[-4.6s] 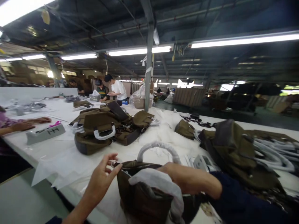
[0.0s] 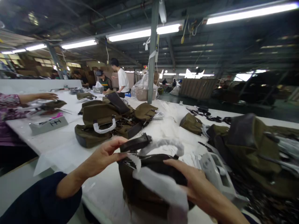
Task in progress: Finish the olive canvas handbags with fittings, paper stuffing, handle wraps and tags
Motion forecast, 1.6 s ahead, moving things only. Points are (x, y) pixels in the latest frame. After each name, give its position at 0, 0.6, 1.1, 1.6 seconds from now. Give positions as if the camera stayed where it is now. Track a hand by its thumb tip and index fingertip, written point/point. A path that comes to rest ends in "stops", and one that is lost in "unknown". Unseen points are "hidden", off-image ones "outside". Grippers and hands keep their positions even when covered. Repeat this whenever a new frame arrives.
olive canvas handbag with white-wrapped handles: (152, 187) (158, 187) (161, 186) (165, 188)
coiled dark shoulder strap: (135, 144) (129, 137) (167, 171) hidden
left hand: (127, 152)/(131, 147) (120, 141)/(127, 140) (156, 168)/(162, 167) (164, 197)/(169, 188)
right hand: (168, 189)/(163, 165) (165, 191)/(159, 157) (170, 199)/(167, 191) (179, 208)/(186, 214)

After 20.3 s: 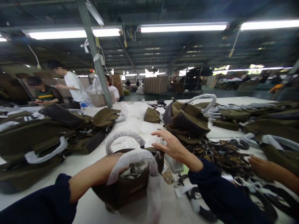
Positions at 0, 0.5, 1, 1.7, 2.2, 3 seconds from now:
olive canvas handbag with white-wrapped handles: (128, 180) (128, 180) (132, 184) (135, 184) (131, 187) (133, 188)
right hand: (151, 145)/(150, 141) (157, 149)/(160, 149) (159, 150)/(161, 160) (157, 154)/(163, 163) (160, 155)/(164, 164) (160, 154)/(164, 164)

